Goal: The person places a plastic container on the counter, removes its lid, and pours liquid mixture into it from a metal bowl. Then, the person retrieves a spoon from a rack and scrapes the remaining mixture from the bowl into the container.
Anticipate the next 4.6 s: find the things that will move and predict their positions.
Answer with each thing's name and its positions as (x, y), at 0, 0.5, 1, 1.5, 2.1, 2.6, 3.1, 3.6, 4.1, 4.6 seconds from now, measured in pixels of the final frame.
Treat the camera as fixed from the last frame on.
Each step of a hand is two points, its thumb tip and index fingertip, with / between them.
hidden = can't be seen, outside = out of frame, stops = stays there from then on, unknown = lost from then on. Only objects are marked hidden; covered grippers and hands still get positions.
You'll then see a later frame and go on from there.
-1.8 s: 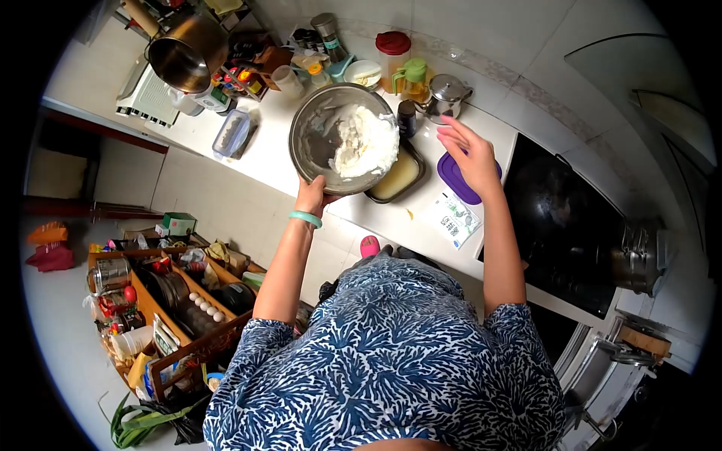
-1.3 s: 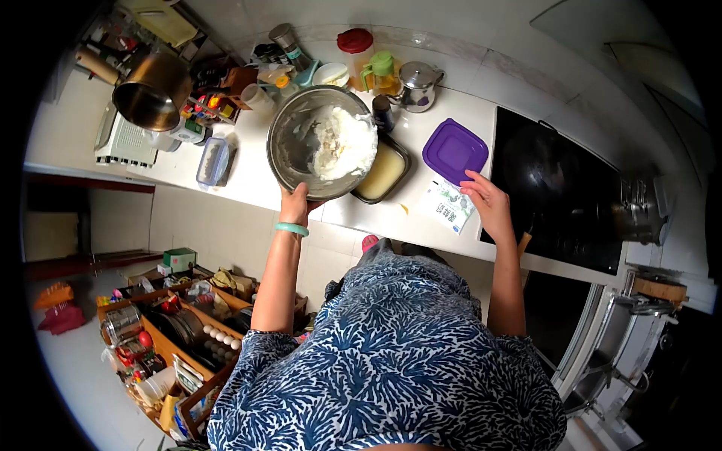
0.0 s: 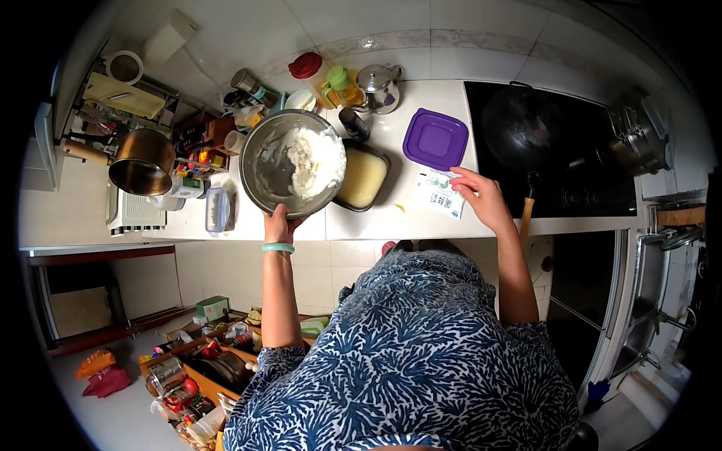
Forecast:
metal mixing bowl: (292, 163) (299, 162) (303, 150) hidden hidden hidden hidden (288, 158) (286, 152) (318, 149)
long metal spoon: hidden hidden hidden hidden hidden hidden hidden (540, 254) (430, 191) (342, 122)
left hand: (285, 208)/(283, 194) (291, 204)/(282, 187) (332, 154)/(339, 157) (427, 146)/(427, 148) (435, 145)/(432, 145) (416, 146)/(414, 146) (358, 149)/(358, 149) (286, 196)/(279, 185) (282, 195)/(257, 176) (292, 184)/(265, 157)
right hand: (459, 187)/(454, 170) (462, 192)/(459, 175) (529, 219)/(533, 206) (632, 435)/(632, 437) unknown

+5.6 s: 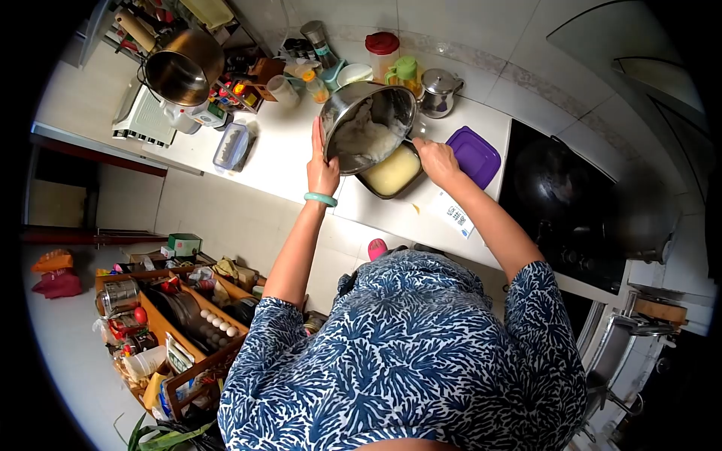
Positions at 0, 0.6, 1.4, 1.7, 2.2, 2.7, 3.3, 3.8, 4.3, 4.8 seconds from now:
long metal spoon: (399, 135) (401, 157) (409, 132) (413, 112) (400, 134) (404, 157) (420, 133) (408, 149) (414, 140) (411, 123)
left hand: (331, 159)/(315, 116) (330, 163)/(316, 120) (335, 158)/(322, 115) (336, 156)/(323, 117) (336, 160)/(324, 118) (335, 164)/(323, 121) stops
right hand: (424, 150)/(421, 146) (430, 172)/(426, 168) (437, 149)/(428, 138) (436, 128)/(426, 116) (426, 145)/(421, 139) (434, 165)/(426, 161) (449, 154)/(436, 139) (437, 181)/(422, 160) (449, 169)/(435, 147) (434, 140)/(421, 120)

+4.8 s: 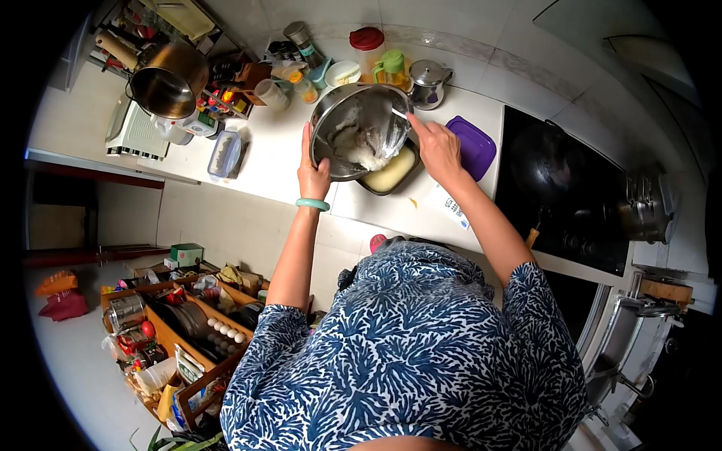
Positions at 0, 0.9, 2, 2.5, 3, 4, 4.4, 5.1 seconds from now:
long metal spoon: (398, 114) (360, 141) (354, 129) (378, 124) (391, 144) (394, 153) (386, 144) (378, 135)
left hand: (322, 160)/(306, 123) (326, 159)/(321, 137) (322, 164)/(307, 130) (328, 161)/(309, 121) (328, 164)/(308, 123) (332, 167)/(315, 128) (332, 161)/(311, 123) (331, 162)/(312, 123)
right hand: (423, 129)/(408, 110) (389, 150)/(373, 137) (391, 141)/(372, 128) (416, 134)/(394, 126) (425, 144)/(404, 139) (431, 158)/(411, 151) (421, 146)/(401, 143) (415, 142)/(394, 139)

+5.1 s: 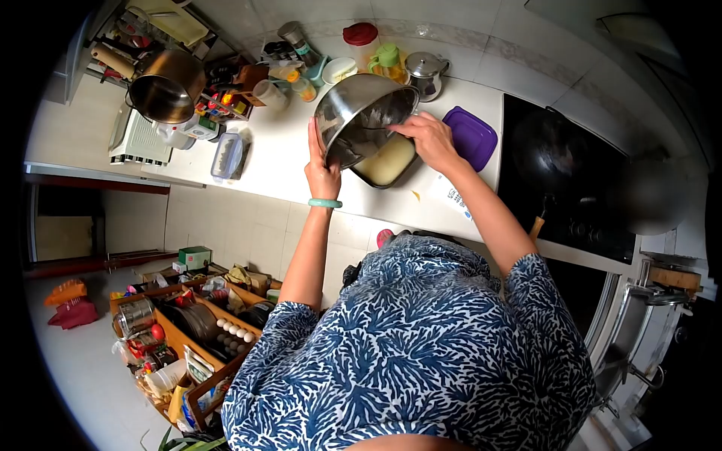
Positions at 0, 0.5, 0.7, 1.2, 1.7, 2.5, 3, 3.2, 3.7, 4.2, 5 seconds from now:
long metal spoon: (377, 129) (388, 119) (391, 138) (397, 146) (399, 130) (396, 121) (396, 133) (390, 103) (383, 124) stops
left hand: (330, 158)/(308, 119) (329, 160)/(305, 120) (328, 157)/(304, 121) (328, 159)/(303, 123) (323, 162)/(296, 126) (324, 161)/(299, 124) (324, 163)/(303, 135) (324, 159)/(313, 141) (327, 156)/(316, 138) (326, 161)/(305, 127) (330, 156)/(303, 117)
right hand: (414, 134)/(393, 131) (419, 128)/(399, 122) (427, 144)/(408, 138) (436, 155)/(417, 147) (434, 144)/(418, 134) (407, 143)/(402, 124) (411, 149)/(406, 135) (419, 130)/(404, 108) (418, 135)/(396, 124) (416, 131)/(393, 120) (420, 125)/(401, 116)

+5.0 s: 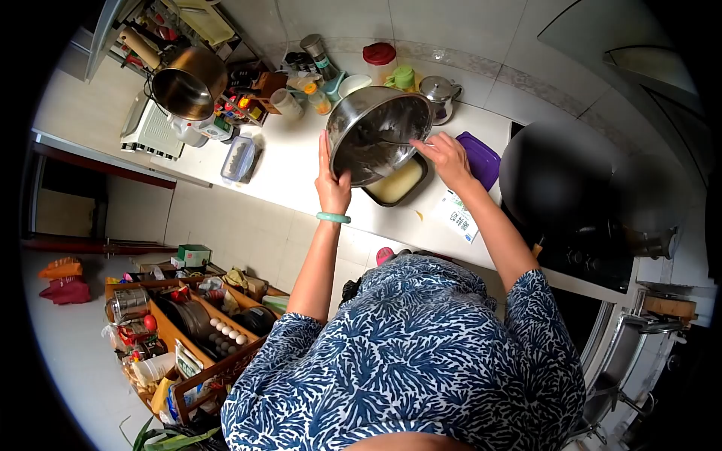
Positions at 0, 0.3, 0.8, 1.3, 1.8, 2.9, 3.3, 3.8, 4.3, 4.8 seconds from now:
long metal spoon: (396, 143) (402, 143) (410, 141) (399, 146) (394, 146) (410, 146) (408, 147) (411, 160) (412, 165) (416, 156)
left hand: (344, 171)/(322, 131) (345, 171)/(324, 131) (347, 178)/(324, 141) (341, 178)/(315, 144) (343, 176)/(323, 140) (349, 175)/(329, 144) (348, 174)/(327, 145) (347, 178)/(328, 146) (345, 173)/(325, 144) (347, 173)/(323, 142)
right hand: (432, 149)/(415, 138) (435, 150)/(418, 140) (436, 160)/(421, 146) (424, 160)/(413, 148) (423, 151)/(408, 144) (438, 159)/(425, 151) (433, 156)/(420, 147) (444, 165)/(429, 159) stops

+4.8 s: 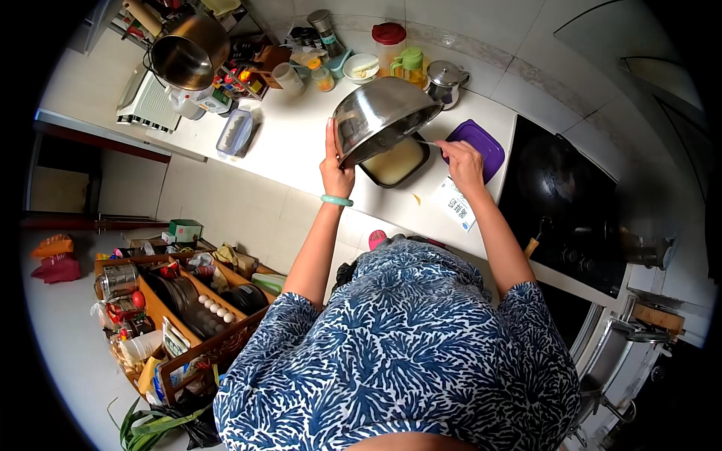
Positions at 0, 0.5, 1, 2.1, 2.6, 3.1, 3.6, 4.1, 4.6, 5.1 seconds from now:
metal mixing bowl: (384, 118) (387, 121) (379, 112) (382, 115) (380, 117) (376, 116) stops
long metal spoon: (423, 141) (413, 136) (423, 126) (409, 135) (411, 149) (412, 146) (416, 136) (420, 105) (367, 102) (409, 103)
left hand: (350, 153)/(328, 119) (349, 154)/(330, 119) (345, 150)/(322, 113) (346, 151)/(322, 116) (345, 151)/(322, 119) (343, 149)/(319, 119) (337, 152)/(315, 113) (340, 150)/(325, 121) (338, 151)/(334, 132) (338, 149)/(335, 130)
right hand: (451, 153)/(437, 145) (440, 143)/(424, 136) (449, 137)/(437, 126) (436, 144)/(422, 135) (446, 152)/(432, 144) (446, 151)/(431, 144) (446, 149)/(435, 140) (428, 114)/(431, 124) (388, 112)/(387, 110) (426, 116)/(423, 109)

